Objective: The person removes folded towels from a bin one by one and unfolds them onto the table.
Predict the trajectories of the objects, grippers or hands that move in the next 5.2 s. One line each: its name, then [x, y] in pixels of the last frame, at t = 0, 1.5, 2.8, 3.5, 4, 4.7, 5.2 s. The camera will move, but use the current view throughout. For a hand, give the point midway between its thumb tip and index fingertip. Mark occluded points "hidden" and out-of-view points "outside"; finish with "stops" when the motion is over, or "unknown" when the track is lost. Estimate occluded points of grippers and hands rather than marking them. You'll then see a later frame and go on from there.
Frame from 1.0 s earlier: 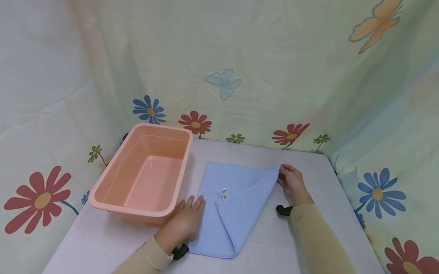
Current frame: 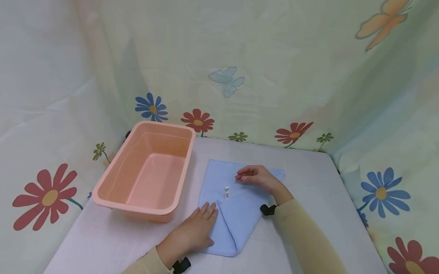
light blue towel: [235, 203] [238, 204] [244, 210] stops
right hand: [249, 176] [277, 214] [285, 211] [256, 201] [255, 194] [270, 177] [274, 173]

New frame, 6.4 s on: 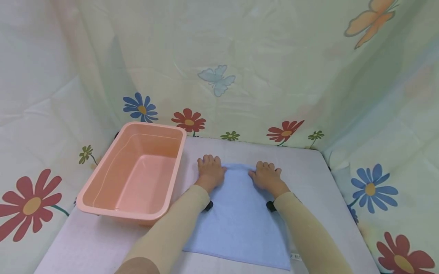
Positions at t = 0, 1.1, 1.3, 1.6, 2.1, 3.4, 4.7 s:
left hand: [231, 167] [235, 165] [242, 172] [245, 185] [245, 197] unknown
right hand: [263, 173] [260, 165] [255, 171] [248, 189] [244, 201] [254, 183] [264, 180]

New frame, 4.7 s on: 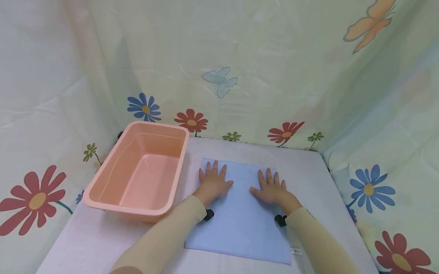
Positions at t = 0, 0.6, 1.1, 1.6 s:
right hand: [264, 180] [250, 202] [253, 213] unknown

